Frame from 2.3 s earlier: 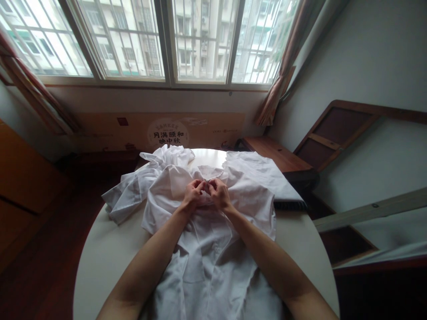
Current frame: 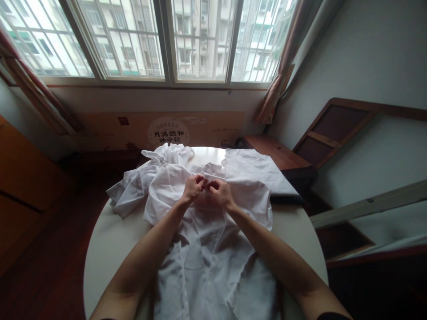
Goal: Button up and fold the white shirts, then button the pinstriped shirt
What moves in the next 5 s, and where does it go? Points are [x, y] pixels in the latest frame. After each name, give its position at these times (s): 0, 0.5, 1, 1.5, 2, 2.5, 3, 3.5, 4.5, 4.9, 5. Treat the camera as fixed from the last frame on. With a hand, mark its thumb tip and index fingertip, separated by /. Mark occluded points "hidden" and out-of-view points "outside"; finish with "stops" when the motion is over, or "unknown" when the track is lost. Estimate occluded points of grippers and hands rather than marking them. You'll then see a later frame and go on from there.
white button-up shirt: [209, 235] [210, 235] [209, 235] [209, 235] [210, 235] [210, 242] [209, 242] [209, 241] [204, 235] [198, 217] [198, 213]
left hand: [209, 180]/[207, 183] [207, 189]/[206, 186] [207, 190]/[208, 190] [205, 190]/[206, 187] [198, 177]/[195, 177] [210, 201]/[206, 202] [208, 201]/[209, 201] [210, 199]/[207, 200] [197, 186]/[194, 184] [186, 160]/[185, 161] [183, 161]/[182, 161]
right hand: [209, 187]/[206, 186] [209, 188]/[207, 189] [210, 188]/[208, 189] [206, 189]/[205, 189] [221, 172]/[220, 176] [213, 202]/[212, 201] [212, 201]/[209, 200] [209, 198]/[208, 199] [223, 183]/[224, 188] [220, 157]/[219, 158] [217, 159]/[216, 158]

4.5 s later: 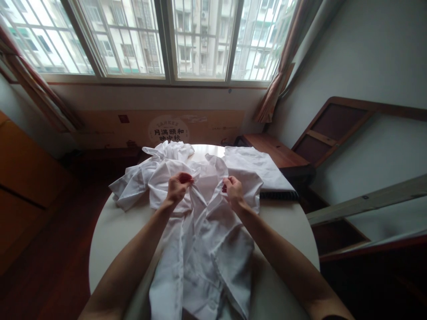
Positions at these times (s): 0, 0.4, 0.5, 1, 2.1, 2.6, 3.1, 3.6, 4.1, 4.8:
white button-up shirt: [204, 227] [198, 210] [198, 207] [198, 209] [202, 217] [210, 214] [206, 214] [208, 214] [208, 217] [206, 214]
left hand: [196, 181]/[193, 178] [186, 156]/[185, 157] [183, 157]/[182, 156] [186, 195]/[188, 187] [204, 192]/[203, 197] [203, 193]/[201, 197] [202, 192]/[200, 196] [203, 192]/[202, 195] [203, 191]/[207, 192] [199, 188]/[199, 189]
right hand: [222, 177]/[222, 182] [219, 152]/[218, 154] [217, 154]/[215, 154] [211, 204]/[211, 205] [211, 204]/[209, 206] unknown

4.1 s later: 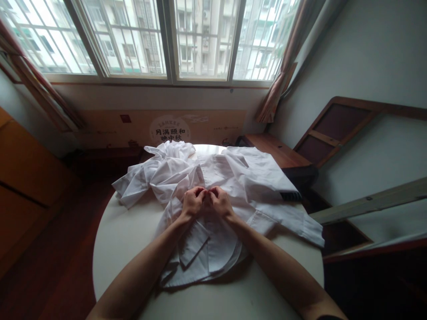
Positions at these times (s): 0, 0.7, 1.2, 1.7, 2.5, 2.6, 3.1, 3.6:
white button-up shirt: [211, 218] [209, 214] [214, 212] [213, 213] [212, 214] [212, 214] [213, 217] [207, 209]
left hand: [206, 192]/[209, 192] [201, 189]/[201, 189] [210, 201]/[208, 202] [211, 200]/[206, 200] [211, 202]/[206, 206] [211, 202]/[207, 204] [210, 204]/[213, 203] [158, 172]/[155, 168]
right hand: [209, 193]/[208, 194] [215, 185]/[216, 189] [221, 170]/[221, 172] [212, 199]/[210, 198] [210, 202]/[209, 205] [211, 202]/[210, 204] [214, 196]/[214, 200] [268, 157]/[264, 166]

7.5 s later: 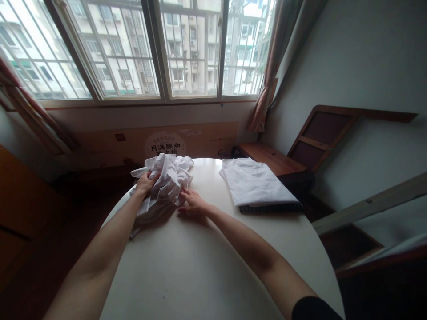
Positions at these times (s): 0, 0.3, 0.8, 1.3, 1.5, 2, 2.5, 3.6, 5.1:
white button-up shirt: [163, 185] [151, 184] stops
white button-up shirt: [255, 182] [254, 182] [250, 178] [239, 240] [243, 246] [226, 254] [221, 250] [217, 231] [217, 239]
left hand: [162, 173]/[155, 175] [163, 179]/[157, 176] [206, 199]/[219, 208] unknown
right hand: [180, 211]/[179, 194] [252, 184]/[263, 179] [250, 196]/[250, 199] [273, 225]/[275, 231] [266, 198]/[272, 197] [217, 212]/[221, 207] [244, 187]/[249, 192] [267, 189]/[267, 191] [211, 188]/[210, 190]

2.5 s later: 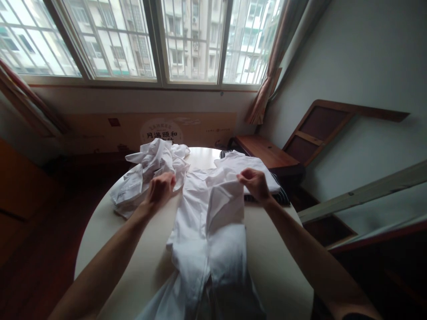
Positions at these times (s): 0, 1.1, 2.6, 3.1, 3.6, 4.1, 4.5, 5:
white button-up shirt: [210, 229] [208, 214] [208, 222] stops
left hand: [172, 177]/[172, 183] [144, 173]/[142, 174] [202, 183]/[202, 178] [200, 181]/[204, 181] [204, 178]/[203, 178] stops
right hand: [236, 175]/[240, 180] [258, 178]/[258, 180] [205, 176]/[204, 178] [206, 174]/[207, 179] [205, 174]/[204, 174] [205, 177]/[205, 177] stops

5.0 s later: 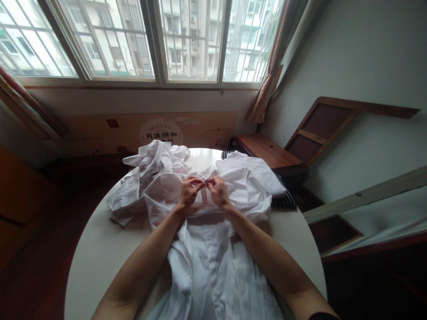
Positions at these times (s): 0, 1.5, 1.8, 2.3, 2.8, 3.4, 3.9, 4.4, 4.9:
left hand: [205, 183]/[204, 183] [206, 184]/[205, 186] [206, 186]/[206, 185] [189, 163]/[188, 159] [202, 181]/[203, 180] [205, 182]/[204, 183] [206, 185]/[207, 185] [190, 172]/[192, 171] [207, 185]/[207, 186]
right hand: [207, 182]/[206, 183] [208, 185]/[206, 185] [205, 184]/[204, 185] [217, 158]/[218, 159] [210, 168]/[212, 164] [206, 182]/[205, 183] [206, 182]/[205, 184] [221, 168]/[220, 171] [212, 155]/[212, 157]

